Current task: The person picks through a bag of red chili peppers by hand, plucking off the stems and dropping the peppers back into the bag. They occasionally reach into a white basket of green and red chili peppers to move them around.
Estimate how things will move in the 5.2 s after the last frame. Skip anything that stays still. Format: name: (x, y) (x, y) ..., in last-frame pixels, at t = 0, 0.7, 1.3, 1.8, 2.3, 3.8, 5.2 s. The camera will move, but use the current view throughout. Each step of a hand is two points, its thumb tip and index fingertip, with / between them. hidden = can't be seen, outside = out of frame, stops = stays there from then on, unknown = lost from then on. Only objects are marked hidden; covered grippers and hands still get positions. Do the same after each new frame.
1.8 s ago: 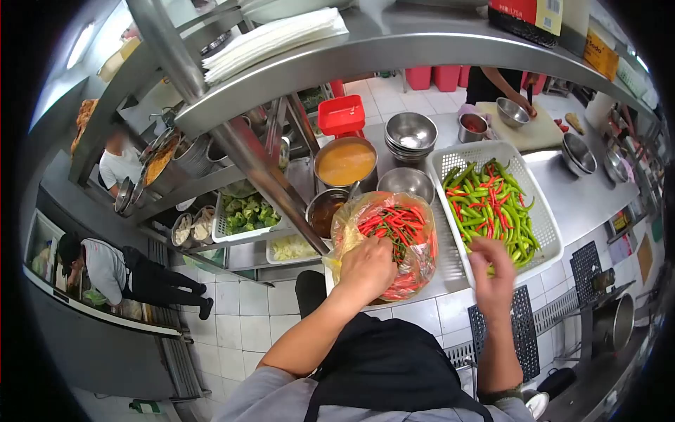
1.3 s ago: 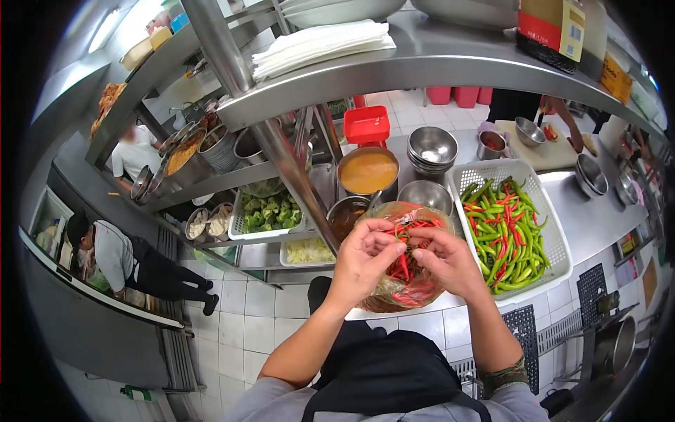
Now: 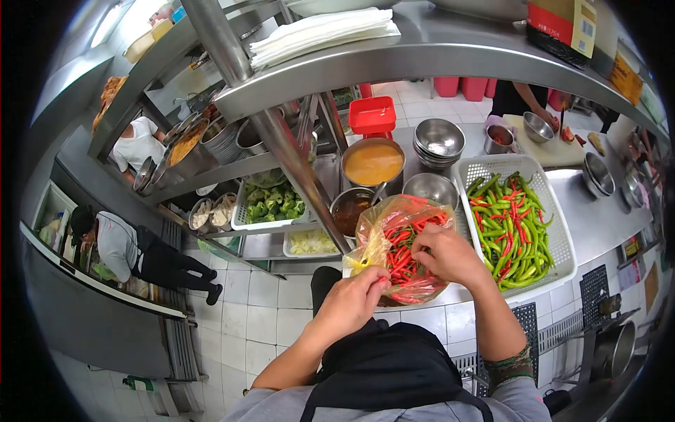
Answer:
left hand: (382, 284)/(383, 278) (389, 257)/(403, 252) (363, 279)/(364, 263) (372, 243)/(358, 238) (352, 228)/(357, 238) (362, 284)/(357, 276) (369, 287)/(376, 302)
right hand: (418, 259)/(416, 249) (413, 257)/(409, 251) (397, 262)/(389, 254) (391, 219)/(385, 201) (392, 204)/(398, 201) (395, 252)/(386, 246) (403, 253)/(403, 239)

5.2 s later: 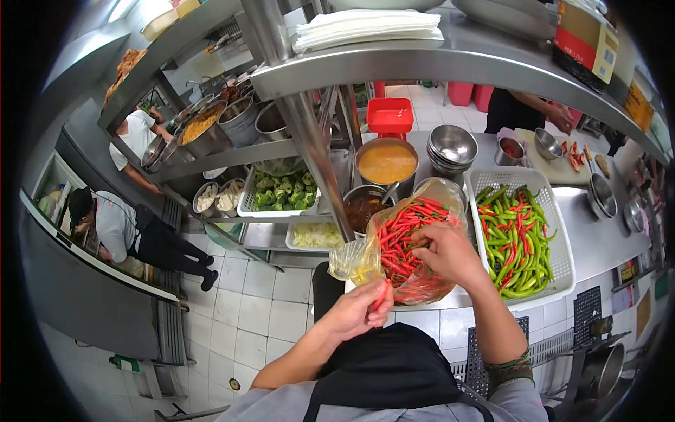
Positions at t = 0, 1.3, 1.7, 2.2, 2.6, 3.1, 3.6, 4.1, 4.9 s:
small handful of red chili peppers: (381, 295) (401, 281) (396, 274) (374, 282) (363, 260) (387, 270) (381, 290) (390, 273) (390, 285)
left hand: (380, 283)/(386, 298) (400, 262)/(401, 284) (395, 256)/(396, 278) (373, 256)/(384, 278) (380, 252)/(383, 250) (407, 263)/(409, 273) (387, 265)/(387, 284) (408, 251)/(415, 251) (402, 255)/(401, 277)
right hand: (416, 252)/(417, 239) (414, 267)/(414, 269) (402, 257)/(409, 263) (407, 235)/(410, 228) (412, 241)/(417, 239) (425, 244)/(432, 245) (400, 211)/(404, 208) (437, 236)/(438, 245) (425, 234)/(429, 227)

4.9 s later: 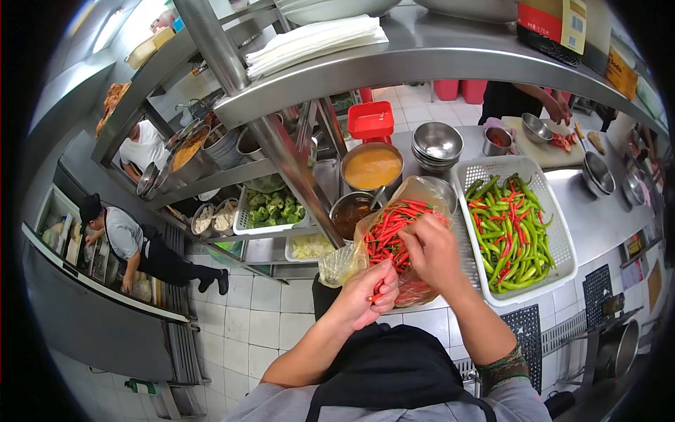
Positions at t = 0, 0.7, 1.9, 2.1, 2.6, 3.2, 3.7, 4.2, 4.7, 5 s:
clear plastic bag of red chili peppers: (399, 239) (399, 239) (405, 252) (405, 255) (397, 256) (411, 254) (409, 252) (405, 250) (405, 244) (405, 244)
small handful of red chili peppers: (377, 290) (516, 207) hidden hidden hidden hidden hidden hidden hidden hidden
left hand: (384, 260)/(385, 282) (492, 165)/(495, 172) (411, 324)/(415, 296) (393, 312)/(391, 290) (379, 324)/(378, 310) (405, 209)/(405, 202) (406, 251)/(409, 233) (387, 305)/(389, 290) (409, 277)/(409, 255) (409, 289)/(414, 300)
right hand: (406, 237)/(409, 229) (480, 287)/(478, 282) (453, 266)/(454, 261) (449, 254)/(459, 247) (455, 230)/(458, 232) (448, 210)/(449, 221) (433, 221)/(436, 218) (426, 217)/(430, 213) (434, 260)/(438, 257) (420, 275)/(422, 274)

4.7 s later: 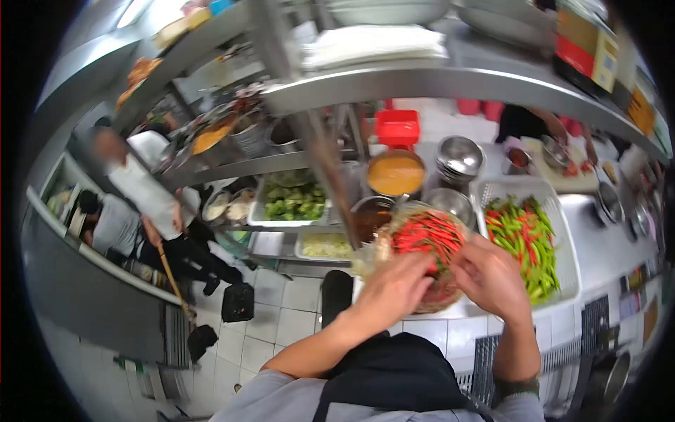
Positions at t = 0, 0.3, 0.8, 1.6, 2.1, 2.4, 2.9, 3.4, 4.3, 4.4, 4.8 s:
handful of red chili peppers: hidden (434, 294) (426, 289) (412, 281) (406, 290) (396, 287) (381, 280) (367, 274) (403, 282) (416, 282) (412, 291)
left hand: (431, 283)/(433, 263) (431, 295)/(433, 306) (400, 276)/(407, 279) (415, 267)/(430, 262) (424, 289)/(424, 264) (413, 282)/(416, 267) (395, 282)/(404, 282) (383, 262)/(395, 260) (406, 257)/(416, 262) (419, 258)/(427, 269) (419, 267)/(424, 282)
right hand: (459, 269)/(462, 266) (441, 283)/(444, 282) (442, 262)/(438, 251) (437, 277)/(434, 270) (432, 282)/(428, 273) (422, 282)/(428, 281) (425, 229)/(421, 222) (430, 250)/(430, 244) (441, 233)/(438, 240) (438, 236)/(434, 242) (436, 253)/(433, 256)

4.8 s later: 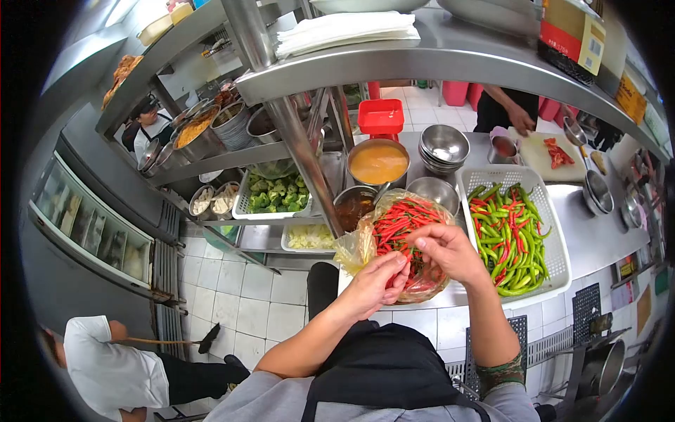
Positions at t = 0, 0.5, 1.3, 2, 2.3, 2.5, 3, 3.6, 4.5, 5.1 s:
handful of red chili peppers: (393, 280) (394, 282) (359, 287) (391, 280) (378, 299) (378, 301) (374, 290) (373, 274) (389, 282) (381, 314)
left hand: (401, 255)/(406, 270) (397, 261)/(400, 280) (361, 260)/(371, 271) (389, 257)/(392, 283) (377, 266)/(390, 291) (378, 268)/(391, 292) (374, 257)/(386, 280) (380, 240)/(387, 247) (397, 255)/(405, 268) (391, 290)/(400, 301)
right hand: (417, 240)/(415, 243) (406, 261)/(415, 261) (406, 223)/(407, 220) (406, 261)/(413, 260) (414, 232)/(411, 226) (412, 231)/(406, 225) (409, 231)/(407, 224) (413, 211)/(417, 215) (410, 248)/(417, 247) (417, 230)/(413, 226)

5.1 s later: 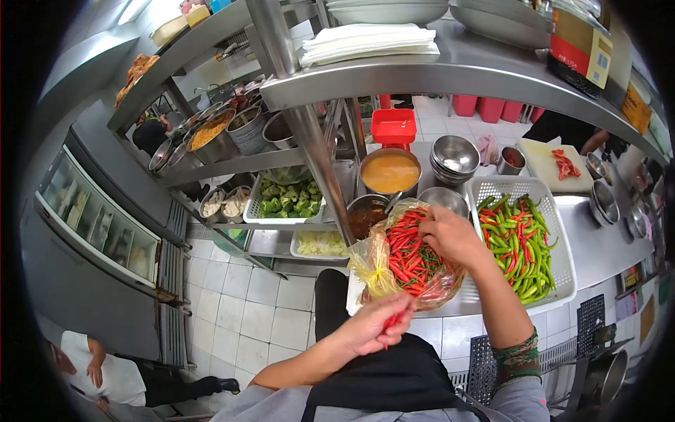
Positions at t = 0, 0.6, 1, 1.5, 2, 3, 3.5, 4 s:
handful of red chili peppers: (392, 320) (402, 310) (396, 302) (389, 307) (391, 301) (404, 303) (481, 312) hidden
left hand: (403, 297)/(412, 307) (415, 289)/(414, 307) (398, 277)/(405, 294) (397, 282)/(401, 295) (399, 275)/(403, 283) (411, 277)/(415, 293) (489, 294)/(495, 302) (481, 269)/(487, 254)
right hand: (429, 239)/(425, 234) (422, 291)/(421, 287) (418, 270)/(419, 263) (419, 251)/(423, 248) (428, 254)/(423, 243) (424, 253)/(427, 239) (538, 305)/(537, 299) (523, 315)/(521, 313)

